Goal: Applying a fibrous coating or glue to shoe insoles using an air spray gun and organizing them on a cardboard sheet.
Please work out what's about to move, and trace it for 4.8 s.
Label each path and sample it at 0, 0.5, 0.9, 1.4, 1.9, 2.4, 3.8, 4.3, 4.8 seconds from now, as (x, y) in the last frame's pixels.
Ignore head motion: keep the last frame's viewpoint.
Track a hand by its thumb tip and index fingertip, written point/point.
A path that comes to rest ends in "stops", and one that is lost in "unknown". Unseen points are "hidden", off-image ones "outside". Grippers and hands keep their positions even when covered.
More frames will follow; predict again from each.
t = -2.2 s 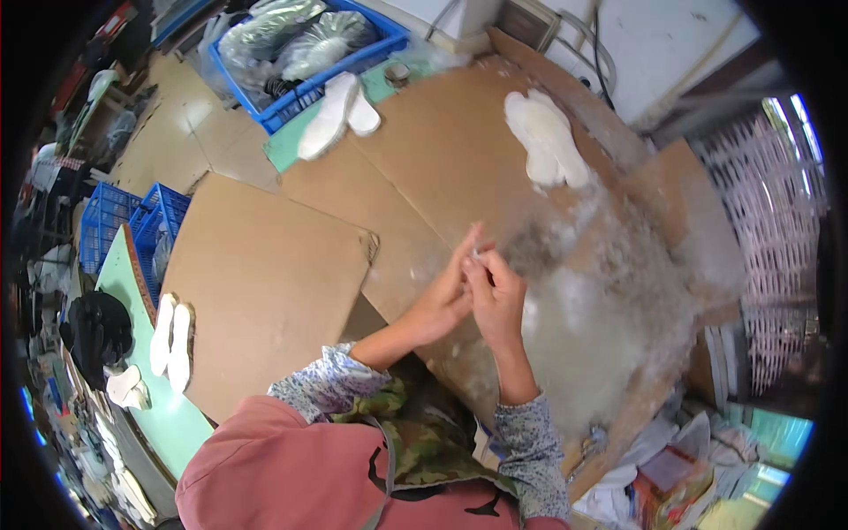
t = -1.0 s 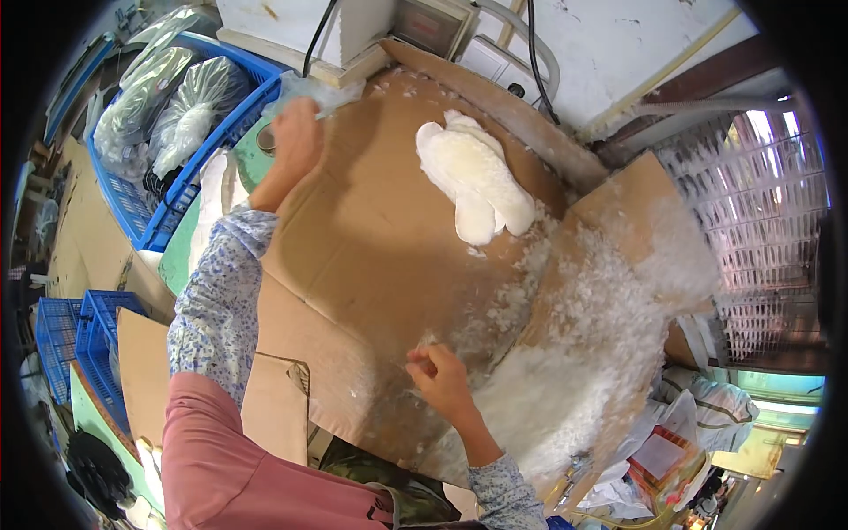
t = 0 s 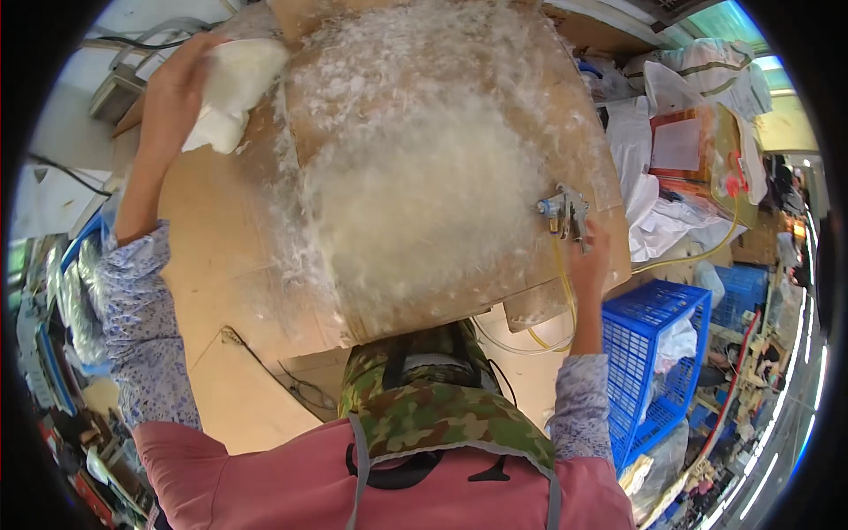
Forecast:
metal air spray gun: (567, 212) (584, 224) (594, 270) (574, 299) (528, 285) (490, 307) (559, 229) (571, 216) (552, 241)
white shoe insole: (241, 73) (489, 244) (476, 268) (476, 268) (423, 268) (416, 264) (440, 238) (447, 236) (443, 242)
left hand: (206, 65)/(221, 40) (385, 273)/(397, 265) (377, 269)/(384, 247) (491, 200)/(500, 177) (394, 277)/(383, 263) (399, 270)/(391, 257) (396, 277)/(388, 259) stops
right hand: (574, 245)/(583, 224) (591, 269)/(595, 249) (587, 311)/(589, 312) (566, 336)/(575, 346) (532, 328)/(529, 319) (503, 343)/(497, 314) (558, 264)/(561, 243) (566, 250)/(571, 234) (552, 274)/(555, 259)

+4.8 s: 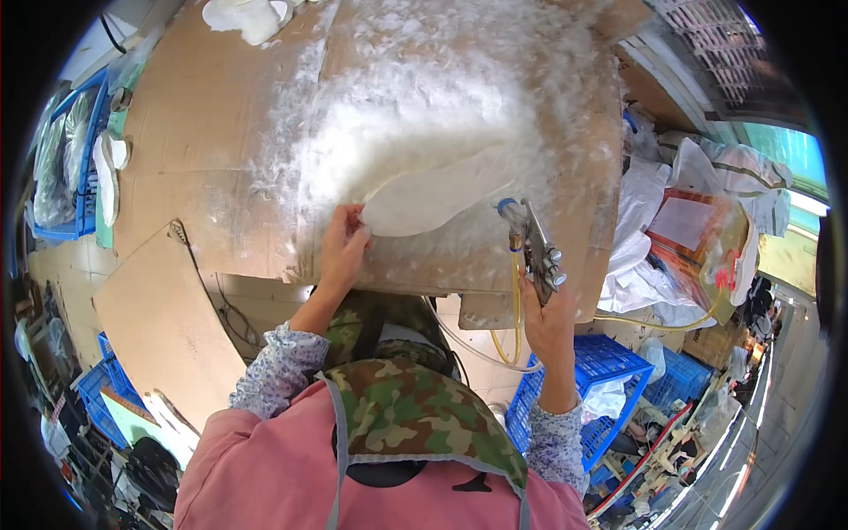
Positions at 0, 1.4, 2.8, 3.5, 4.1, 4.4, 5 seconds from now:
metal air spray gun: (535, 248) (528, 260) (487, 198) (339, 223) (358, 227) (416, 233) (477, 264)
white shoe insole: (435, 193) (437, 193) (149, 306) (215, 397) (186, 400) stops
white shoe insole: hidden hidden (228, 13) (228, 13) (228, 13) (228, 13) outside
left hand: (365, 229)/(364, 209) (370, 228)/(370, 209) (154, 374)/(141, 358) (240, 453)/(236, 454) (218, 410)/(202, 407) (180, 223)/(173, 207) outside
right hand: (525, 278)/(533, 266) (513, 292)/(518, 282) (457, 213)/(464, 222) (351, 252)/(357, 241) (367, 257)/(368, 252) (411, 276)/(416, 268) (461, 245)/(460, 236)

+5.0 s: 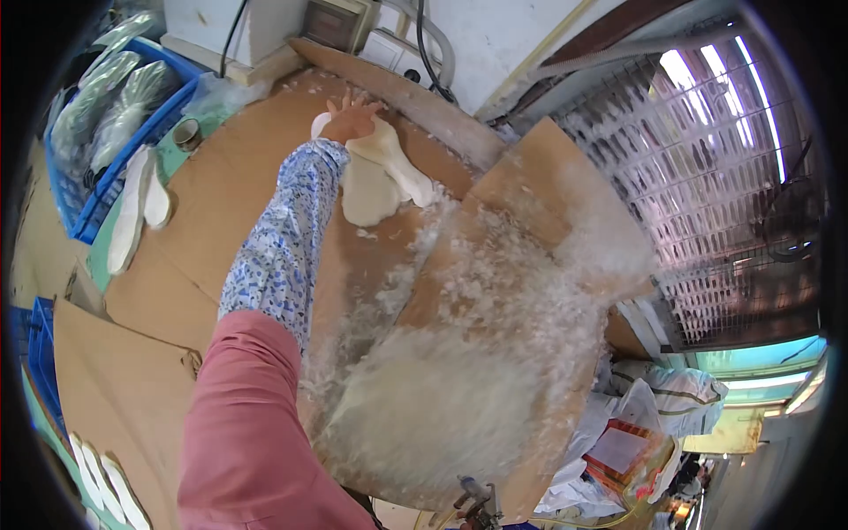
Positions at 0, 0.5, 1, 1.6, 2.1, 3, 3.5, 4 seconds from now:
metal air spray gun: (478, 505) (479, 484) (483, 499) outside (469, 519) (490, 521) (486, 528) outside
white shoe insole: (378, 154) (309, 214) (287, 185) (503, 438) (431, 439) (421, 420) stops
white shoe insole: (367, 193) (307, 262) (291, 257) stops
white shoe insole: hidden (299, 268) (275, 262) stops
white fleecy shoe insole: (409, 172) (302, 194) stops
left hand: (367, 125)/(375, 103) (243, 226)/(259, 202) (243, 198)/(241, 174) (443, 443)/(465, 441) (348, 457)/(369, 447) (386, 389)/(391, 381) (399, 392)/(403, 389) (436, 413)/(442, 407)
right hand: (469, 490)/(468, 482) (459, 506)/(457, 509) (465, 517)/(459, 516) outside outside outside outside outside

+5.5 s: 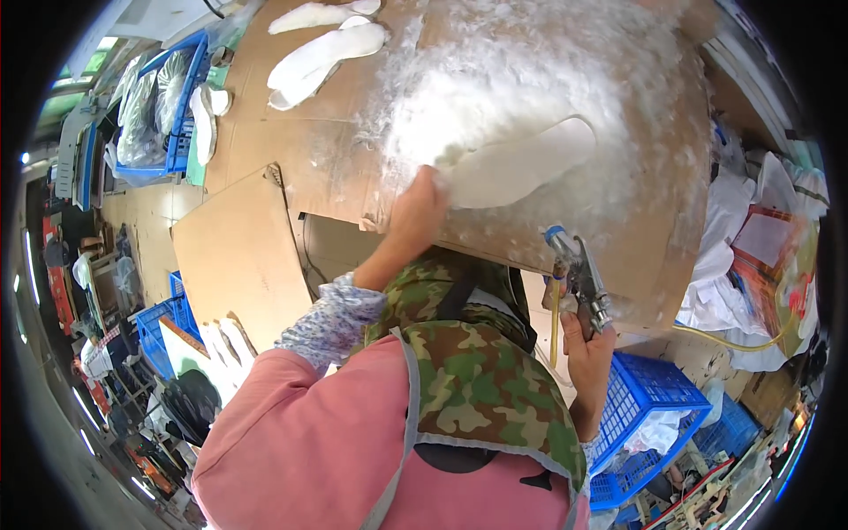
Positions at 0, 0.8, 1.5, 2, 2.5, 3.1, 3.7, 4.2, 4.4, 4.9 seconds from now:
metal air spray gun: (582, 280) (582, 280) (572, 262) (662, 252) (693, 279) (693, 279) (693, 279) (675, 260) (683, 255) (677, 320)
white shoe insole: (518, 166) (517, 165) (517, 165) (517, 165) (517, 165) (517, 165) (517, 165) (517, 165) (516, 164) (551, 159)
left hand: (430, 185)/(428, 181) (400, 131)/(404, 122) (391, 153)/(408, 163) (463, 135)/(470, 119) (630, 189)/(654, 160) (635, 218)/(660, 202) (377, 165)/(379, 172) (424, 194)/(418, 176) (441, 192)/(432, 174) (499, 161)/(499, 153)
right hand: (566, 315)/(572, 314) (561, 312)/(569, 300) (557, 299)/(564, 283) (642, 265)/(639, 271) (622, 221)/(633, 206) (688, 195)/(676, 194) (700, 261)/(698, 257) (650, 270)/(659, 264) (659, 271)/(664, 271) (643, 322)/(651, 312)

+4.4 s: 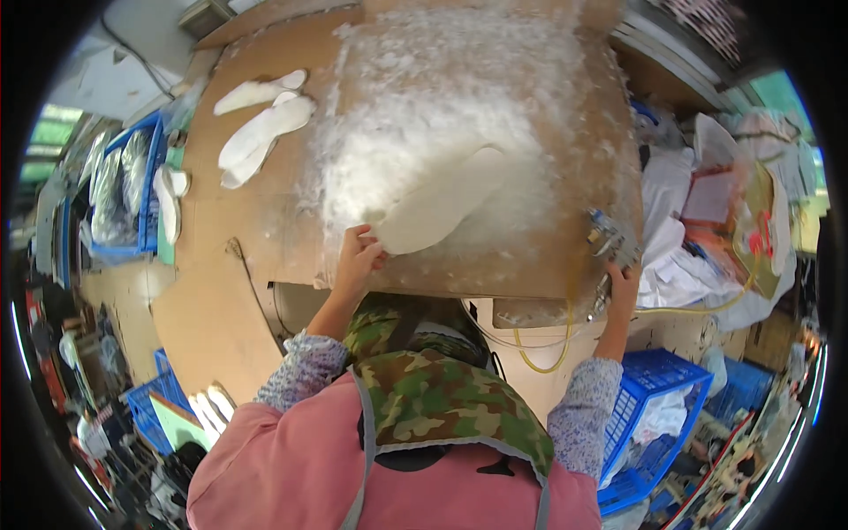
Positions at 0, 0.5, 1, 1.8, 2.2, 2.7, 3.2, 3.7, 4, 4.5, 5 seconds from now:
metal air spray gun: (613, 241) (614, 302) (629, 345) (438, 286) (438, 280) (485, 290) (499, 296) (439, 280) (455, 277) (506, 279) (555, 275)
white shoe insole: (439, 203) (459, 191) (556, 213) (470, 224) (471, 224) (480, 224) (474, 225) stops
left hand: (378, 242)/(369, 228) (415, 204)/(413, 197) (479, 181)/(487, 163) (399, 221)/(396, 205) (398, 224)/(397, 207) (427, 214)/(438, 195) (428, 176)/(427, 175) (399, 227)/(396, 209) stops
right hand: (607, 265)/(614, 263) (599, 316)/(606, 305) (593, 364)/(606, 344) (450, 336)/(460, 306) (452, 330)/(461, 306) (483, 339)/(493, 316) (488, 341)/(501, 313) (452, 329)/(460, 299) (464, 329)/(472, 306) (503, 327)/(513, 310) (539, 317)/(547, 316)

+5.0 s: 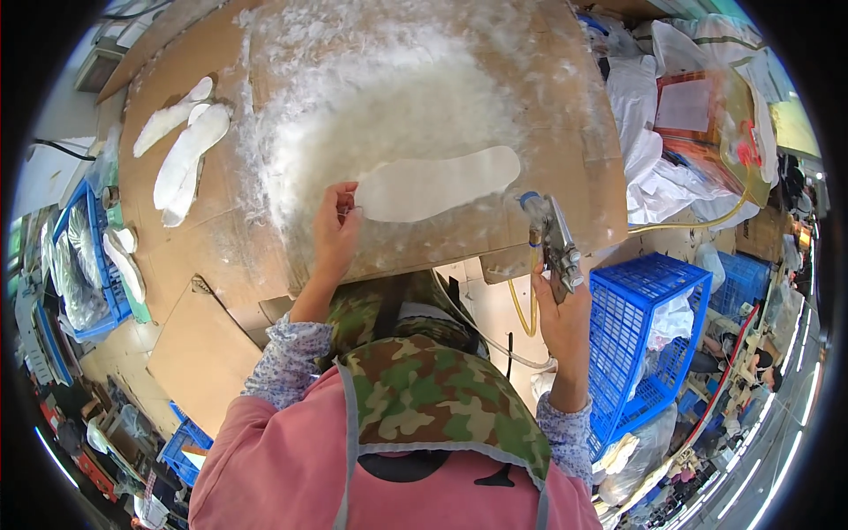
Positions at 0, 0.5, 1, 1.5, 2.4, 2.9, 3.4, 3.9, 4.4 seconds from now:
metal air spray gun: (554, 242) (516, 254) (487, 267) (571, 236) (391, 130) (362, 163) (422, 193) (445, 205) (448, 201)
white shoe insole: (435, 185) (435, 185) (432, 185) (431, 186) (257, 406) (271, 428) (230, 420) stops
white shoe insole: (189, 155) (189, 155) (189, 155) (189, 155) (189, 155) (189, 155) (200, 134) (213, 67) (347, 119)
left hand: (356, 210)/(354, 189) (358, 209)/(354, 188) (358, 212)/(356, 190) (361, 211)/(359, 185) (297, 426)/(290, 430) (303, 456)/(294, 462) (181, 176)/(178, 177) (194, 87)/(194, 70) (301, 176)/(309, 166)
right hand: (537, 273)/(544, 269) (511, 287)/(516, 277) (487, 303)/(492, 279) (553, 275)/(558, 262) (436, 196)/(420, 171) (397, 202)/(384, 181) (419, 243)/(421, 218) (433, 240)/(435, 223) (440, 235)/(446, 218)

